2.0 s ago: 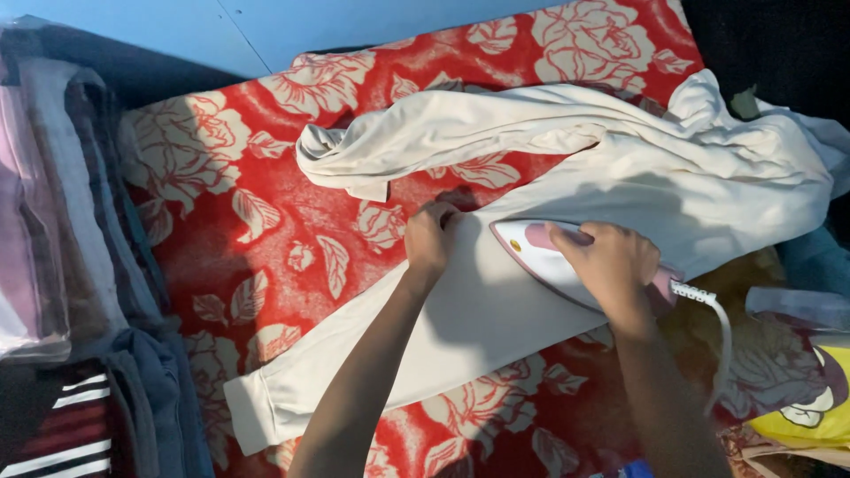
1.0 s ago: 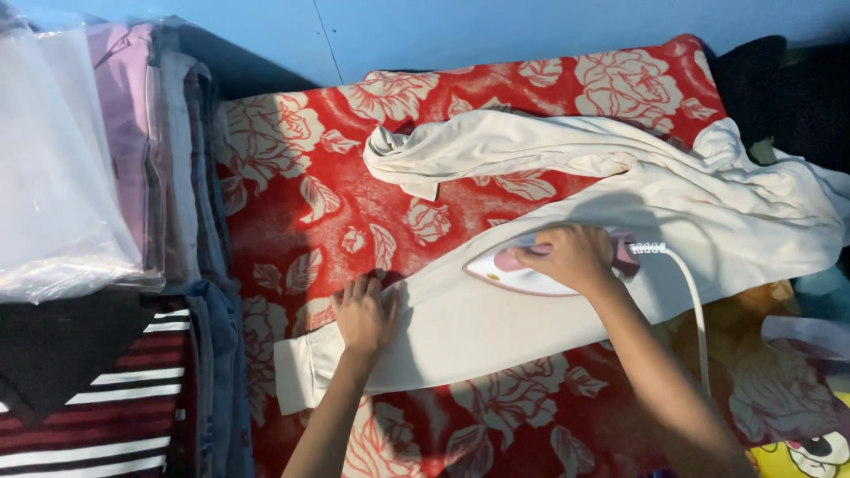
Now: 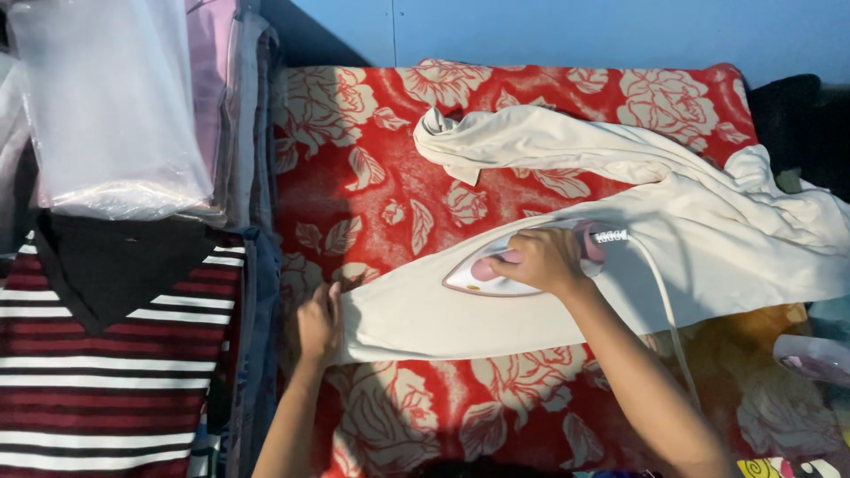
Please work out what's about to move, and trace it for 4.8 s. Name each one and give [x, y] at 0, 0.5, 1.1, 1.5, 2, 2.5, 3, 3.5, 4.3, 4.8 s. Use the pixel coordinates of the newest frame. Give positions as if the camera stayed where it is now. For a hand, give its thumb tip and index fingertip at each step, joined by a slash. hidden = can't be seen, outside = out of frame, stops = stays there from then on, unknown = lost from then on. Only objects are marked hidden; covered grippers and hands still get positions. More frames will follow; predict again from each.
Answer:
white and pink clothes iron: [522, 262] [494, 264] [463, 286] [435, 292] [425, 310] [480, 316] [481, 329] [463, 330] [425, 333] [635, 302]
cream jogger pants: [637, 219] [627, 226] [609, 230] [606, 236] [607, 238] [610, 242] [602, 240] [604, 247] [614, 246] [614, 232]
left hand: [339, 286]/[334, 285] [313, 306]/[303, 312] [311, 307]/[307, 313] [309, 307]/[303, 312] [308, 308]/[302, 313] [323, 316]/[314, 324] [316, 329]/[305, 352] [311, 329]/[306, 343] stops
right hand: [491, 255]/[522, 253] [459, 254]/[494, 255] [425, 287]/[455, 277] [389, 301]/[422, 289] [380, 324]/[408, 306] [443, 322]/[477, 318] [442, 335]/[479, 333] [419, 327]/[452, 327] [376, 327]/[412, 322] [603, 258]/[638, 271]

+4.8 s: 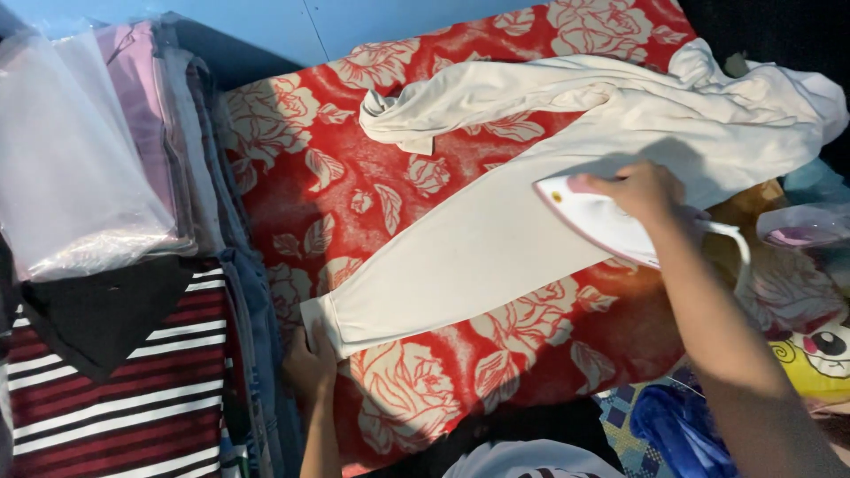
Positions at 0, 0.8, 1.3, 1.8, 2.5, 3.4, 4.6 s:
white and pink clothes iron: [614, 216] [543, 224] [436, 282] [597, 225] [555, 231] [708, 295] [708, 295]
cream jogger pants: [574, 154] [579, 154] [572, 163] [571, 154] [613, 149] [631, 152] [525, 73]
left hand: [317, 326]/[314, 337] [317, 318]/[315, 329] [311, 314]/[310, 323] [316, 311]/[313, 319] [377, 332]/[350, 349] [452, 210]/[443, 235] [176, 255]/[157, 263]
right hand: [572, 183]/[610, 187] [504, 194]/[542, 202] [382, 277]/[424, 272] [568, 186]/[580, 178] [527, 206]/[518, 202] [622, 226]/[646, 206] outside

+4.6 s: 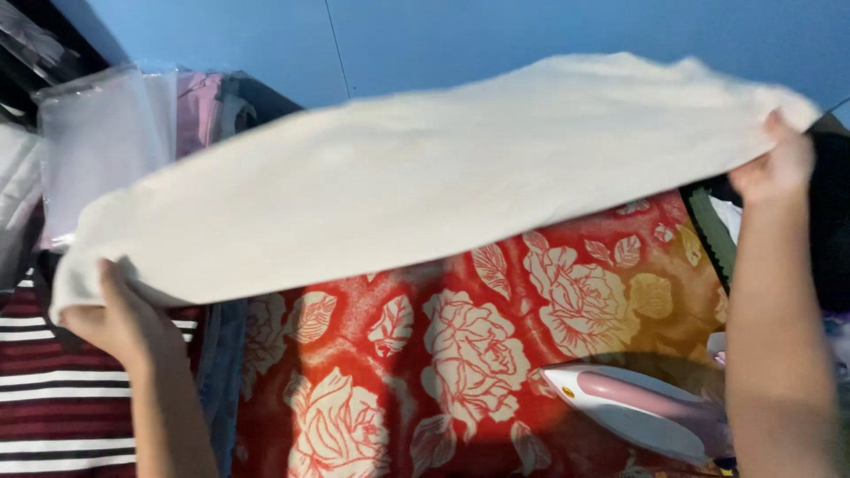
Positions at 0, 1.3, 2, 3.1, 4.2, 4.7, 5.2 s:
white and pink clothes iron: [635, 412] [606, 396] [518, 313] [502, 308] [430, 282] [417, 282] [469, 333]
cream jogger pants: [445, 173] [467, 269] stops
left hand: [105, 266]/[90, 270] [398, 360]/[367, 323] [419, 363]/[385, 320] [419, 361]/[381, 323] [423, 363]/[384, 325] [421, 368]/[367, 328] [344, 363]/[301, 341]
right hand: [782, 120]/[773, 116] [598, 398]/[620, 395] [502, 296]/[527, 305] [477, 287]/[509, 297] [396, 259]/[426, 263] [383, 259]/[411, 265] [439, 332]/[465, 328]

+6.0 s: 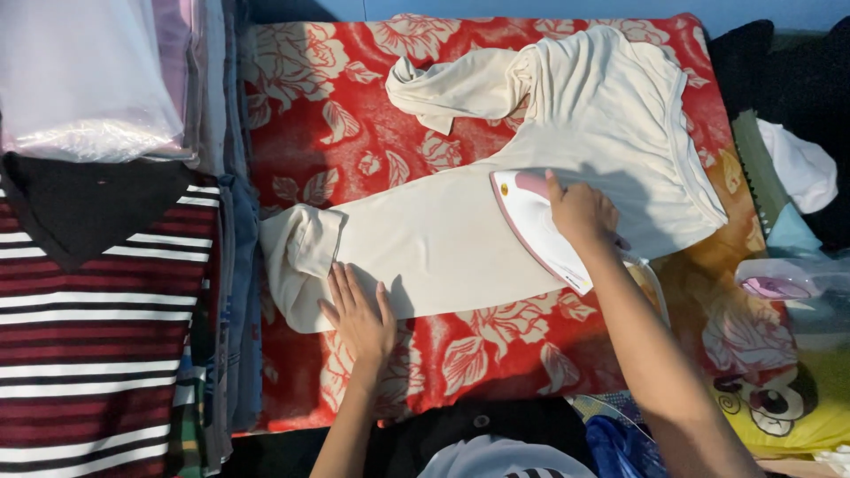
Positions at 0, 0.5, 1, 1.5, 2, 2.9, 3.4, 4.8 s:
white and pink clothes iron: [551, 226] [431, 288] [657, 256] [631, 225] [612, 182] [660, 219] [589, 268] [684, 242]
left hand: [383, 287]/[347, 267] [358, 302]/[338, 274] [512, 276]/[486, 238] [542, 281]/[501, 232] [549, 288]/[499, 230] [547, 292]/[497, 234] [521, 275]/[487, 236] [396, 273]/[358, 253]
right hand: [539, 182]/[558, 207] [405, 272]/[420, 269] [672, 211]/[664, 202] [601, 210]/[600, 191] [582, 162]/[584, 147] [644, 182]/[658, 175] [565, 245]/[569, 226] [664, 195]/[680, 201]

